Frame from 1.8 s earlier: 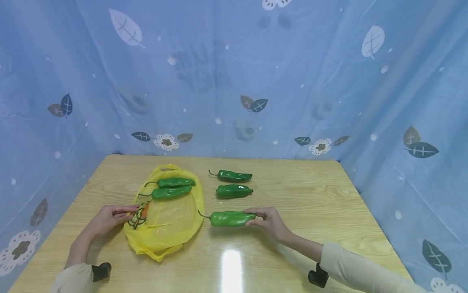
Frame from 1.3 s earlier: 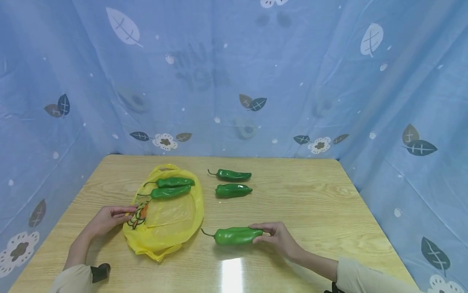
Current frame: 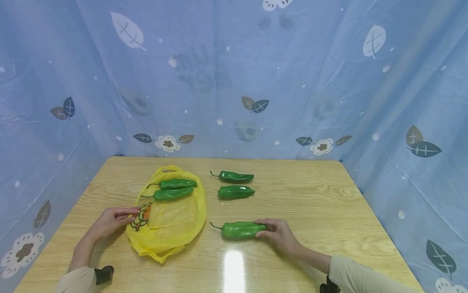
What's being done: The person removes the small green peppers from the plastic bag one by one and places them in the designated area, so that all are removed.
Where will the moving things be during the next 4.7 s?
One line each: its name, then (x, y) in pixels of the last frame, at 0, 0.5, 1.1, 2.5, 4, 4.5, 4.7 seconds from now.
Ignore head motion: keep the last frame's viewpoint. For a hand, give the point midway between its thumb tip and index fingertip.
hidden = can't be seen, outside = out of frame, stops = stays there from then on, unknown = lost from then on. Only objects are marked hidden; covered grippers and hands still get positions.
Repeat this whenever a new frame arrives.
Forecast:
light green pepper: (242, 230) (242, 220) (240, 211) stops
right hand: (256, 231) (255, 221) (252, 212) (254, 206) (237, 201) (224, 196) (219, 194)

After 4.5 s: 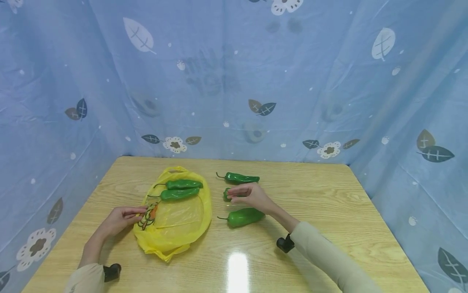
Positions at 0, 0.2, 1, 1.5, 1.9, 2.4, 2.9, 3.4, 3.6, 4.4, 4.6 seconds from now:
slender green pepper: (179, 194) (179, 194) (179, 194) (179, 194) (177, 193) (177, 196) (175, 199) (185, 182) (202, 176) (244, 176) (254, 175)
right hand: (230, 198) (224, 195) (202, 185) (189, 185) (187, 191) (188, 196) (186, 197) (199, 180) (213, 175) (254, 176) (265, 175)

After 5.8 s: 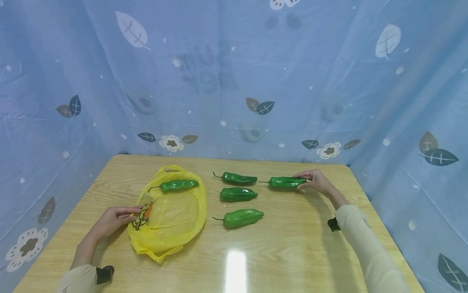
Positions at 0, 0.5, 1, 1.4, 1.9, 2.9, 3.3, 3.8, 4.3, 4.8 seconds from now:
right hand: (298, 183) (294, 181) (294, 179) (299, 174) (309, 174) (276, 202) (265, 212) (236, 210) (201, 201) (189, 187)

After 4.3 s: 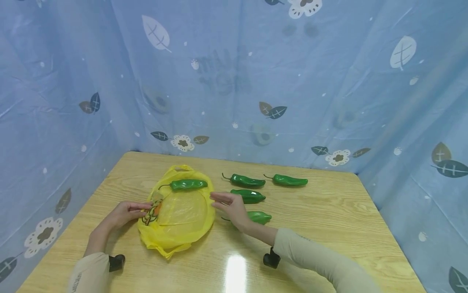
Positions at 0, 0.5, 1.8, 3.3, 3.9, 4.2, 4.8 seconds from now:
glossy green pepper: (189, 185) (189, 185) (187, 186) (220, 190) (230, 211) (237, 219) (261, 236)
right hand: (211, 200) (199, 187) (196, 185) (232, 193) (243, 214) (250, 225) (275, 239)

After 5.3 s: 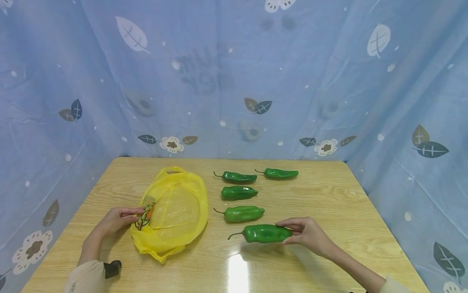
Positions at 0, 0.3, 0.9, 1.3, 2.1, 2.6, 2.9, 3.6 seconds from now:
glossy green pepper: (267, 234) (272, 231) (283, 223) (290, 212) (292, 194) (291, 191) (288, 190) (285, 190)
right hand: (281, 235) (287, 233) (297, 226) (303, 216) (304, 197) (303, 194) (300, 192) (297, 191)

